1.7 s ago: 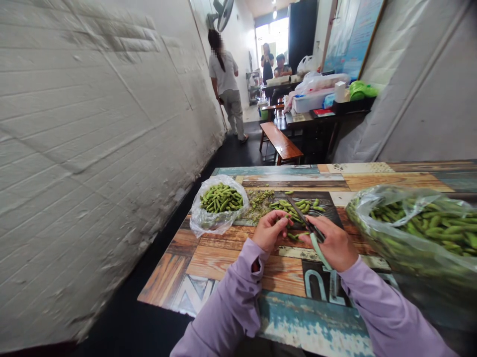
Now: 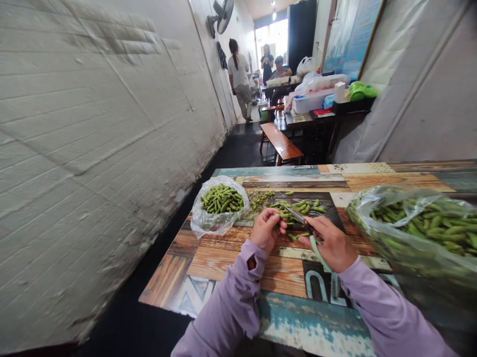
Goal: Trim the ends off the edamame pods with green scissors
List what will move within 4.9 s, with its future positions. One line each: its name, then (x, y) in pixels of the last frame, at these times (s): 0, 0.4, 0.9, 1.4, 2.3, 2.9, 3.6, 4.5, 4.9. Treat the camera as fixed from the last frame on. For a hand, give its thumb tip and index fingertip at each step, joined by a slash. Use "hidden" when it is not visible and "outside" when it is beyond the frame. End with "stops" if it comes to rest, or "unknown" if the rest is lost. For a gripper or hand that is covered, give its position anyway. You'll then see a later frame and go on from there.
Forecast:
handful of edamame pods: (280, 220) (280, 222) (280, 223) (280, 223) (278, 224) (298, 237) (276, 222) stops
left hand: (283, 215)/(279, 214) (288, 220)/(284, 216) (287, 220)/(284, 218) (288, 222)/(284, 219) (281, 215)/(280, 217) (301, 238)/(302, 238) (291, 220)/(286, 218) (289, 219)/(285, 219) (289, 221)/(289, 217)

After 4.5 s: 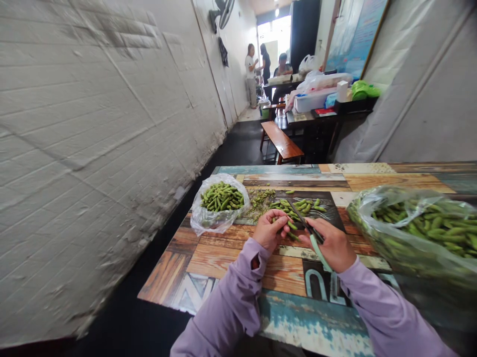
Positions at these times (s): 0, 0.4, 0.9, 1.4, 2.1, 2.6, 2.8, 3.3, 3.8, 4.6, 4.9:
left hand: (290, 218)/(286, 218) (290, 220)/(289, 215) (291, 220)/(289, 211) (292, 222)/(283, 202) (292, 225)/(288, 208) (294, 222)/(290, 227) (289, 217)/(285, 218) (289, 219)/(289, 216) (289, 221)/(287, 219) stops
right hand: (304, 235)/(301, 221) (302, 236)/(301, 221) (303, 237)/(300, 222) (301, 245)/(298, 223) (304, 245)/(298, 225) (305, 241)/(299, 225) (306, 235)/(304, 220) (302, 242)/(298, 221) stops

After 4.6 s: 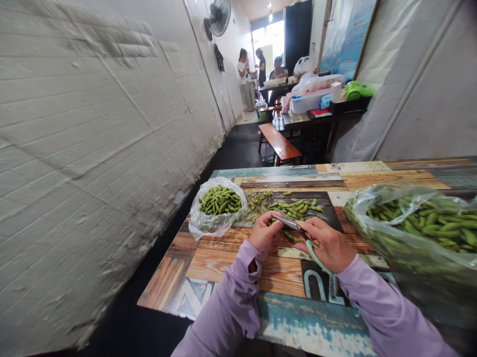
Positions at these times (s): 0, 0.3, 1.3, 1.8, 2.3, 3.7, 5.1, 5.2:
handful of edamame pods: (274, 221) (274, 221) (290, 233) (274, 222) (274, 222) (277, 224) (274, 222) (274, 222)
left hand: (285, 222)/(282, 220) (285, 222)/(281, 221) (293, 236)/(295, 236) (288, 221)/(288, 221) (290, 223)/(281, 223) (293, 225)/(292, 225) (286, 220)/(283, 218) (286, 220)/(283, 219)
right hand: (299, 244)/(295, 224) (300, 243)/(296, 226) (305, 234)/(302, 219) (304, 237)/(300, 220) (300, 240)/(298, 222) stops

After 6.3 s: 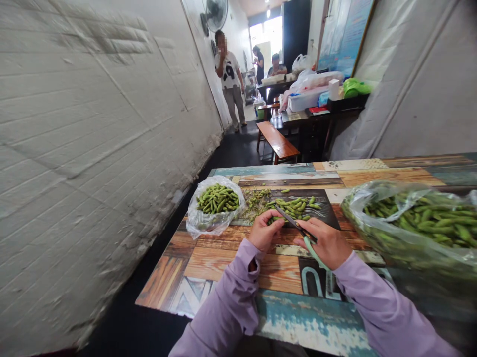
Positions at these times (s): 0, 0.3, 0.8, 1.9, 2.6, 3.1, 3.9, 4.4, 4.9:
green-handled scissors: (303, 232) (308, 223) (308, 225) (312, 220) (310, 221) (307, 227) (298, 232) stops
handful of edamame pods: (272, 220) (264, 224) (216, 196) hidden hidden hidden hidden hidden hidden
left hand: (286, 221)/(282, 219) (270, 210)/(268, 215) (220, 186)/(220, 182) (272, 214)/(276, 211) (280, 223)/(282, 221) (273, 217)/(273, 216) (284, 223)/(288, 223) (285, 224)/(288, 227) (284, 222)/(283, 225)
right hand: (298, 240)/(294, 224) (303, 229)/(302, 214) (304, 228)/(302, 216) (306, 223)/(307, 211) (306, 225)/(306, 213) (300, 233)/(299, 220) (294, 241)/(291, 221) (294, 244)/(290, 223) (294, 241)/(290, 226)

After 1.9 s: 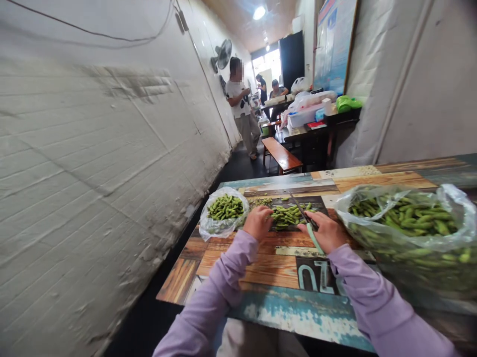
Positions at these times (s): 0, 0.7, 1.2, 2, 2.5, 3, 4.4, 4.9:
green-handled scissors: (307, 221) (306, 222) (302, 227) (294, 231) stops
handful of edamame pods: hidden (279, 227) (271, 220) stops
left hand: (272, 218)/(276, 214) (280, 226)/(282, 224) (270, 217)/(271, 218) (280, 223)/(284, 224) (281, 223)/(285, 227) (280, 222)/(280, 225) stops
right hand: (302, 224)/(303, 214) (302, 226)/(303, 216) (296, 233)/(295, 221) (291, 240)/(287, 222) stops

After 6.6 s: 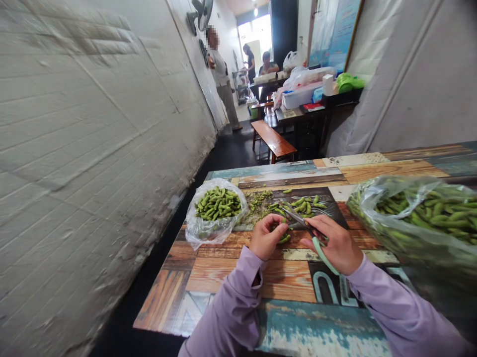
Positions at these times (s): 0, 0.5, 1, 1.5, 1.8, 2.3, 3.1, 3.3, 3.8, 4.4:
left hand: (290, 225)/(285, 225) (293, 228)/(289, 228) (294, 230)/(290, 229) (292, 229)/(289, 230) (292, 228)/(289, 230) (286, 223)/(280, 224) (278, 217)/(272, 219) (281, 220)/(276, 221) (286, 224)/(283, 220) (291, 226)/(287, 224)

